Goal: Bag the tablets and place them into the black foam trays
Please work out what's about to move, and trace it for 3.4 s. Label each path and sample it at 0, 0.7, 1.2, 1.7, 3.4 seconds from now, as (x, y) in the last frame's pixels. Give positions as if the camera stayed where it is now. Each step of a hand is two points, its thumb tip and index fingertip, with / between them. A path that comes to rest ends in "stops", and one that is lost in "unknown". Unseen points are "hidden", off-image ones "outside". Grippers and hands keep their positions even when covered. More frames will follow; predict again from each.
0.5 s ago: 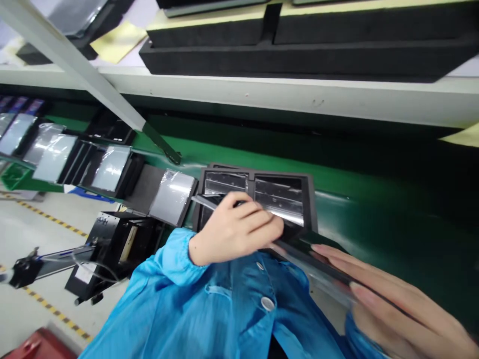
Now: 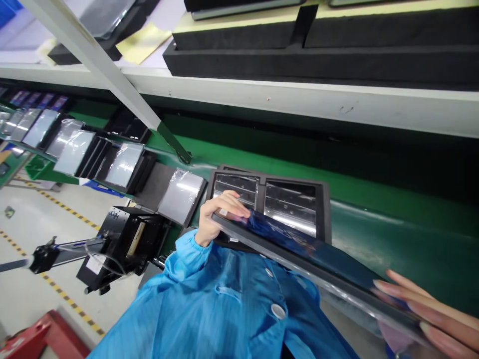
dark tablet with blue lock screen: (311, 261) (300, 243) (332, 263) (364, 279) (338, 258)
left hand: (232, 217)/(241, 218) (302, 250)/(313, 258) (259, 234)/(270, 238) (242, 213)/(245, 212) (272, 179)/(263, 161)

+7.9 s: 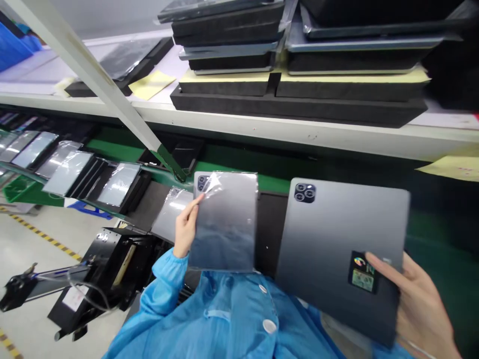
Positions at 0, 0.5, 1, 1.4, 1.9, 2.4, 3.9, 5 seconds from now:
gray tablet in clear bag: (225, 221) (295, 230) (279, 202) (265, 194) (271, 190) (273, 188) (272, 191) (266, 192)
dark gray tablet with stickers: (341, 257) (342, 260) (344, 265) (328, 263) (332, 265) (333, 262) (340, 263) (335, 263)
left hand: (197, 205)/(202, 197) (256, 228)/(277, 223) (266, 233)/(256, 198) (272, 232)/(270, 211) (272, 227)/(273, 217) (275, 228)/(274, 216) (292, 231)/(315, 218) (287, 230)/(311, 219)

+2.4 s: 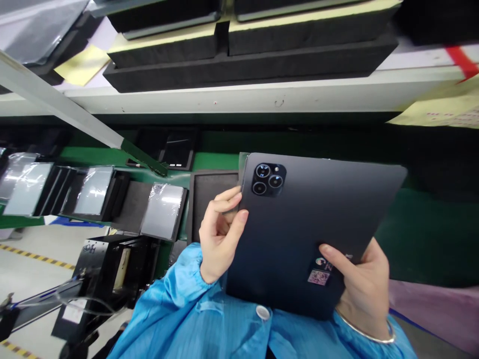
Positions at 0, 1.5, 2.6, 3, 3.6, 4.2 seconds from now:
gray tablet in clear bag: (242, 170) (243, 173) (237, 175) (301, 235) (293, 248) (303, 246)
dark gray tablet with stickers: (307, 234) (314, 234) (309, 235) (301, 247) (291, 277) (302, 273)
left hand: (244, 214)/(240, 202) (262, 214)/(283, 196) (258, 213)/(279, 197) (246, 223)/(244, 208) (237, 231)/(240, 222) (241, 234)/(251, 223)
right hand: (314, 241)/(331, 228) (311, 247)/(331, 237) (307, 246)/(326, 230) (305, 246)/(320, 245) (340, 265)/(316, 249) (325, 265)/(329, 255)

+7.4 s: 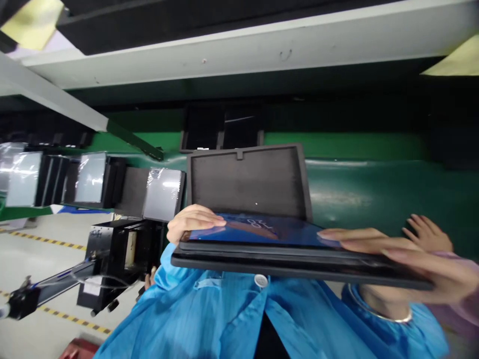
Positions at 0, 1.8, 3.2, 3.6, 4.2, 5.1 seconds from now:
gray tablet in clear bag: (281, 234) (313, 246) (286, 241) (289, 202) (260, 193) (206, 196)
dark gray tablet with stickers: (292, 272) (319, 279) hidden (267, 244) (366, 182) (275, 189)
left hand: (201, 239)/(215, 228) (244, 237)/(251, 220) (224, 249)/(209, 238) (213, 188)/(225, 186) unknown

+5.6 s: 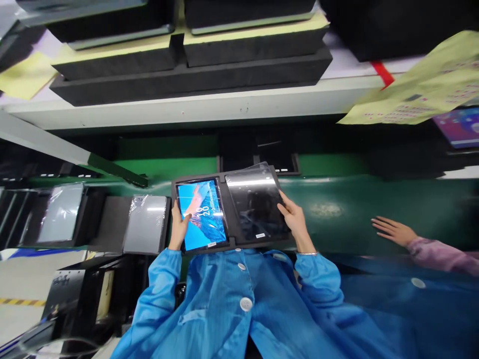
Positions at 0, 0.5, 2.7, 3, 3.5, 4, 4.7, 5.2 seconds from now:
gray tablet in clear bag: (202, 213) (201, 213) (311, 209) stops
dark gray tablet with stickers: (257, 204) (253, 207) (361, 212) stops
black foam tray: (227, 212) (227, 210) (330, 211) stops
black foam tray: (257, 150) (257, 150) (281, 153) (240, 195) (228, 215) stops
gray tablet in clear bag: (238, 151) (238, 151) (255, 148) (215, 179) (199, 220) (161, 223) (194, 233) (200, 234)
light blue tablet in clear bag: (277, 151) (277, 151) (315, 138) (269, 187) (256, 211) (295, 212) (267, 272) hidden
left hand: (192, 212)/(183, 198) (181, 220)/(173, 214) (232, 144)/(230, 146) (186, 210)/(182, 220) (221, 202)/(209, 186) (161, 199)/(148, 182) (177, 199)/(184, 184) (204, 235)/(225, 222)
right hand: (273, 202)/(274, 193) (274, 206)/(279, 200) (325, 161)/(326, 166) (295, 210)/(293, 216) (232, 211)/(234, 190) (273, 194)/(272, 172) (294, 213)/(297, 202) unknown

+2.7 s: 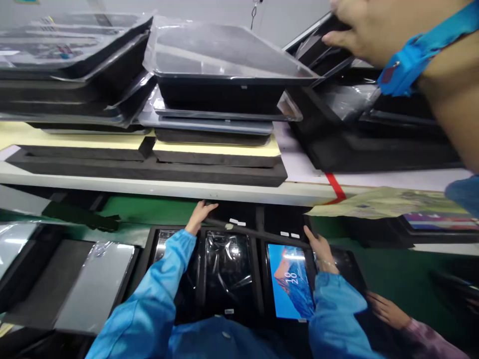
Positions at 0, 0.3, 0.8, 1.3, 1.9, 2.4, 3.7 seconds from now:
black foam tray: (260, 219) (212, 266) (197, 291) stops
gray tablet in clear bag: (234, 213) (170, 280) (154, 308) (99, 320) outside outside (143, 349)
light blue tablet in clear bag: (287, 221) (241, 271) (224, 300) (258, 344) outside hidden hidden
left hand: (214, 199)/(212, 199) (148, 280)/(142, 291) (195, 262)/(185, 242) (121, 264)/(112, 239) (125, 293)/(143, 263) outside outside/(101, 345)
right hand: (304, 227)/(306, 230) (273, 288)/(274, 290) (206, 277)/(212, 249) (249, 270)/(250, 239) (262, 327)/(270, 297) unknown

